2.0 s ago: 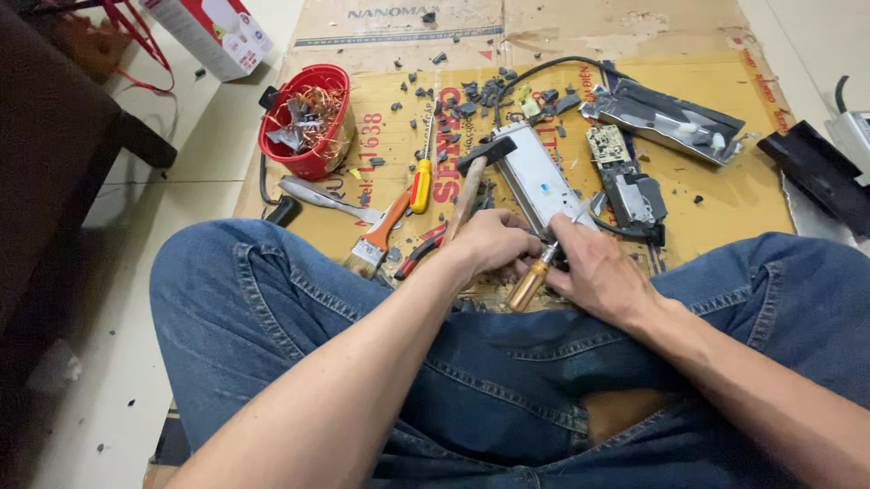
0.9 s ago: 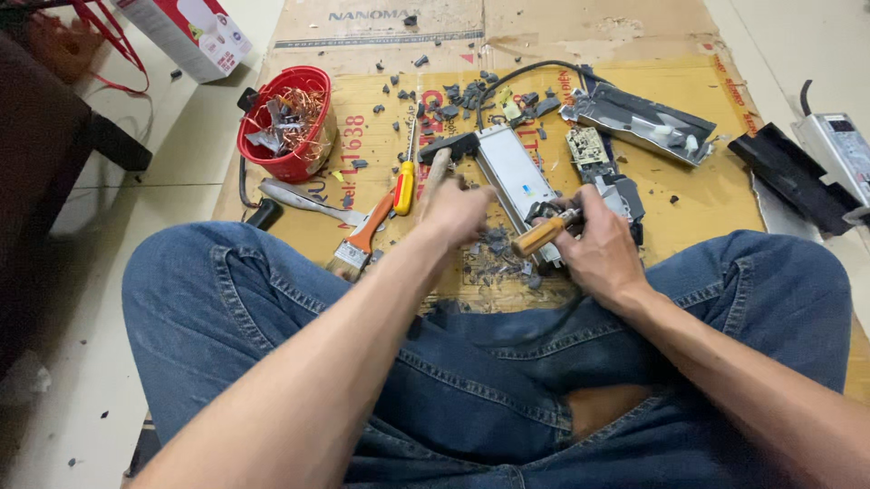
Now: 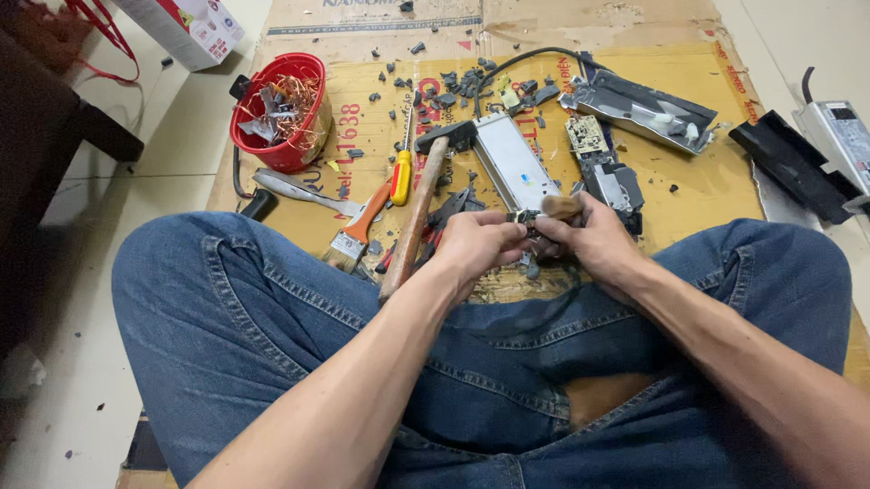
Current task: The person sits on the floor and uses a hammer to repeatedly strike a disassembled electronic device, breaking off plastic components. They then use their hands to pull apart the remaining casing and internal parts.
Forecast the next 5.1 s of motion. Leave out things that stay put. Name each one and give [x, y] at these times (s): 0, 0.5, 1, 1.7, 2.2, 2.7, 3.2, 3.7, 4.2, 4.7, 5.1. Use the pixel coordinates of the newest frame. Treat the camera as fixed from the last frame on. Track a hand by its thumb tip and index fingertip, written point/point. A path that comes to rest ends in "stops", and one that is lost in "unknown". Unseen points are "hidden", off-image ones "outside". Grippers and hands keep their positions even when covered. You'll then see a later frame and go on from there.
wooden-handled chisel: [576, 211] [578, 211] [588, 210] [636, 174] [638, 182] [583, 169] [618, 160] [577, 175] [574, 178] [572, 175] [562, 155]
small black and yellow transformer component: [526, 221] [528, 232] [535, 225] [553, 197] [563, 198] [561, 200] [557, 201] [555, 202] [553, 211] stops
left hand: [527, 227]/[516, 222] [524, 224]/[508, 236] [535, 228]/[515, 230] [559, 225]/[550, 198] [567, 218]/[546, 203] [561, 220]/[548, 199] [559, 226]/[548, 203] [556, 222]/[547, 206] [428, 178]/[419, 183] [555, 168]/[537, 218] [566, 230]/[517, 261]
right hand: [536, 219]/[549, 209] [549, 231]/[564, 219] [527, 205]/[552, 195] [624, 162]/[598, 181] [602, 186]/[588, 202] [565, 172]/[575, 184] [594, 162]/[595, 178] [562, 176]/[577, 186] [556, 180]/[577, 188] [555, 183]/[573, 185] [562, 193]/[571, 186]

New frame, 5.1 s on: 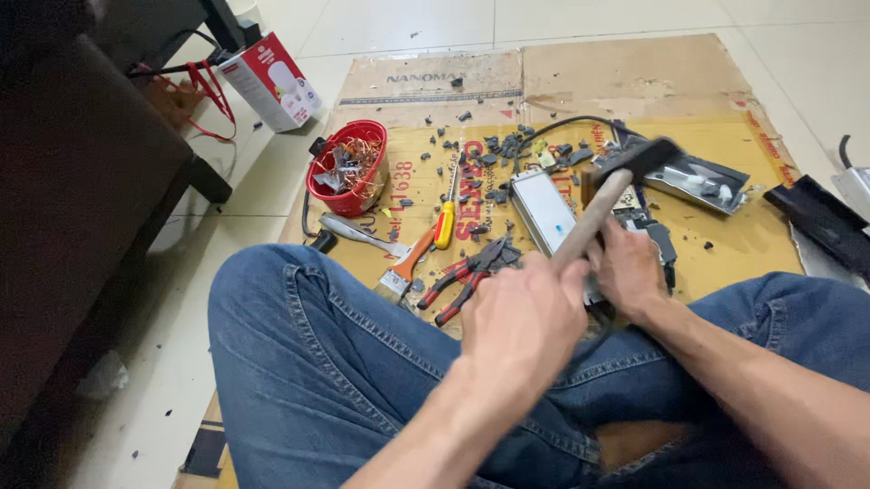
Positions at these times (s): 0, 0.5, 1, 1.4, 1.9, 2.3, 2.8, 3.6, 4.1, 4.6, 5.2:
wooden-handled hammer: [574, 244] [558, 158] [579, 206] [587, 208] [610, 142] [558, 235] [483, 239] [482, 250] [490, 244] [552, 236] [561, 246]
wooden-handled chisel: [589, 204] [610, 223] [600, 223] [609, 220] [604, 227] [600, 232] [631, 228] [605, 227] [588, 240] stops
left hand: [582, 261]/[541, 288] [564, 178]/[544, 220] [579, 230]/[548, 263] [585, 227]/[556, 265] [624, 161]/[591, 209] [557, 265]/[530, 293] [494, 245]/[478, 238] [559, 275]/[564, 246] [492, 257]/[475, 224] [563, 262]/[543, 291] [555, 282]/[526, 298]
right hand: [589, 237]/[597, 231] [601, 218]/[604, 229] [594, 232]/[603, 229] [596, 236]/[602, 234] [598, 238]/[605, 234] [581, 245]/[594, 251] [611, 232]/[628, 239] [589, 229]/[592, 241] [567, 240]/[586, 251] [568, 248]/[587, 248] [578, 255]/[589, 249]

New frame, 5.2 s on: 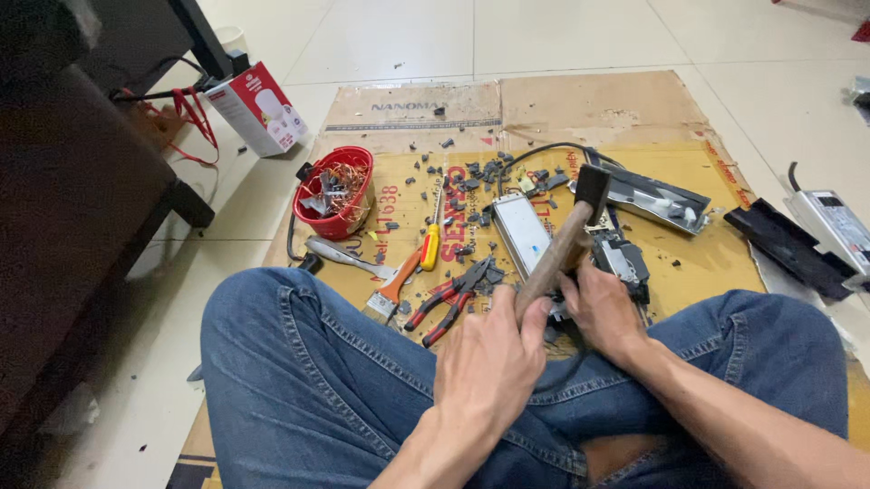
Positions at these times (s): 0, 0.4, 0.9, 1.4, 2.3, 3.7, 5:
wooden-handled hammer: [546, 269] [546, 272] [548, 237] [517, 266] [521, 282] [534, 263] [529, 244]
wooden-handled chisel: [572, 261] [572, 261] [567, 267] [598, 257] [571, 265] [566, 264] [591, 258]
left hand: [542, 303]/[515, 319] [543, 304]/[517, 315] [545, 272]/[522, 300] [517, 289]/[501, 320] [522, 304]/[501, 327] [534, 298]/[507, 319] [529, 288]/[506, 303]
right hand: [562, 279]/[572, 272] [561, 275]/[573, 262] [561, 279]/[563, 255] [586, 257]/[595, 268] [560, 271]/[578, 289] [557, 268]/[563, 279] [576, 258]/[575, 273]

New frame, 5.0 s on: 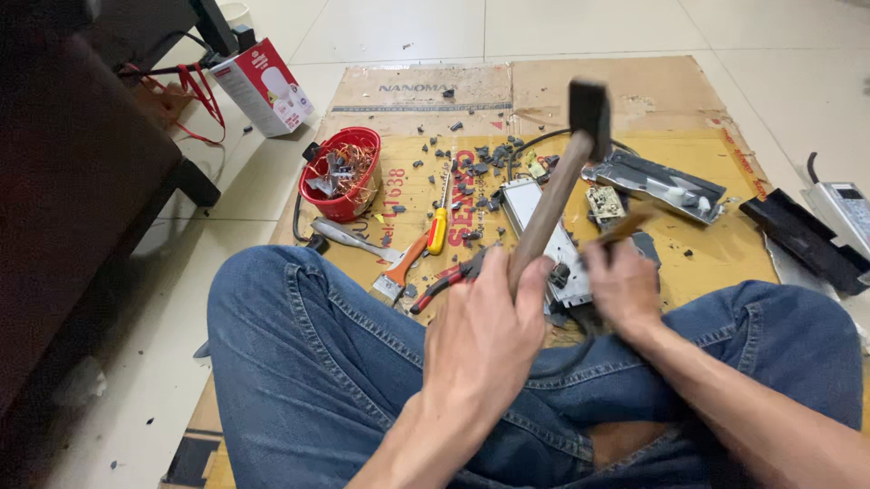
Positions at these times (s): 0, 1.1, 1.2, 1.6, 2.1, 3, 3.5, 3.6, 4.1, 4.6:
wooden-handled hammer: [541, 221] [464, 274] stops
wooden-handled chisel: [601, 242] [601, 254] [589, 257] hidden hidden hidden hidden hidden hidden hidden
small black and yellow transformer component: [559, 274] [556, 267] [553, 269] [549, 277] [560, 271] [574, 264] [567, 275] [570, 274] [582, 270] [577, 278]
left hand: [541, 266]/[516, 283] [572, 275]/[545, 270] [565, 278]/[542, 267] [553, 289]/[546, 258] [573, 269]/[554, 265] [600, 245]/[573, 244] [558, 257]/[559, 262] [559, 253]/[561, 258] [584, 283]/[584, 252] [574, 287]/[572, 266]
right hand: [586, 242]/[584, 257] [593, 265]/[605, 276] [593, 267]/[606, 274] [551, 267]/[549, 289] [569, 247]/[562, 263] [585, 242]/[587, 255] [571, 254]/[577, 264] [573, 251]/[577, 263] [596, 277]/[591, 250] [586, 295]/[578, 252]

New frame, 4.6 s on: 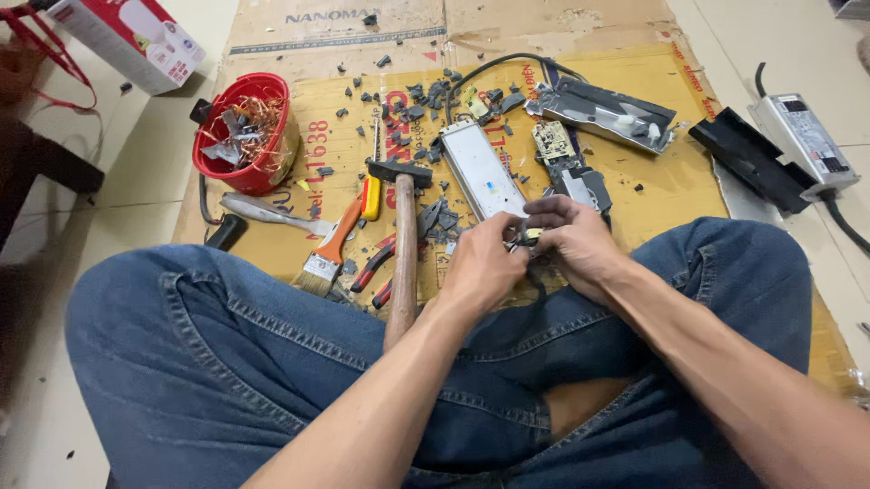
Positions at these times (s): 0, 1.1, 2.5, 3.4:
wooden-handled chisel: hidden [559, 183] [570, 174] [521, 180]
small black and yellow transformer component: [527, 235] [506, 223] stops
left hand: [523, 250]/[520, 225] [505, 239]/[491, 219] [521, 245]/[502, 223] [499, 243]/[493, 220]
right hand: [537, 254]/[526, 207] [557, 194]/[569, 198] [556, 185]/[569, 170] [510, 197]/[527, 175]

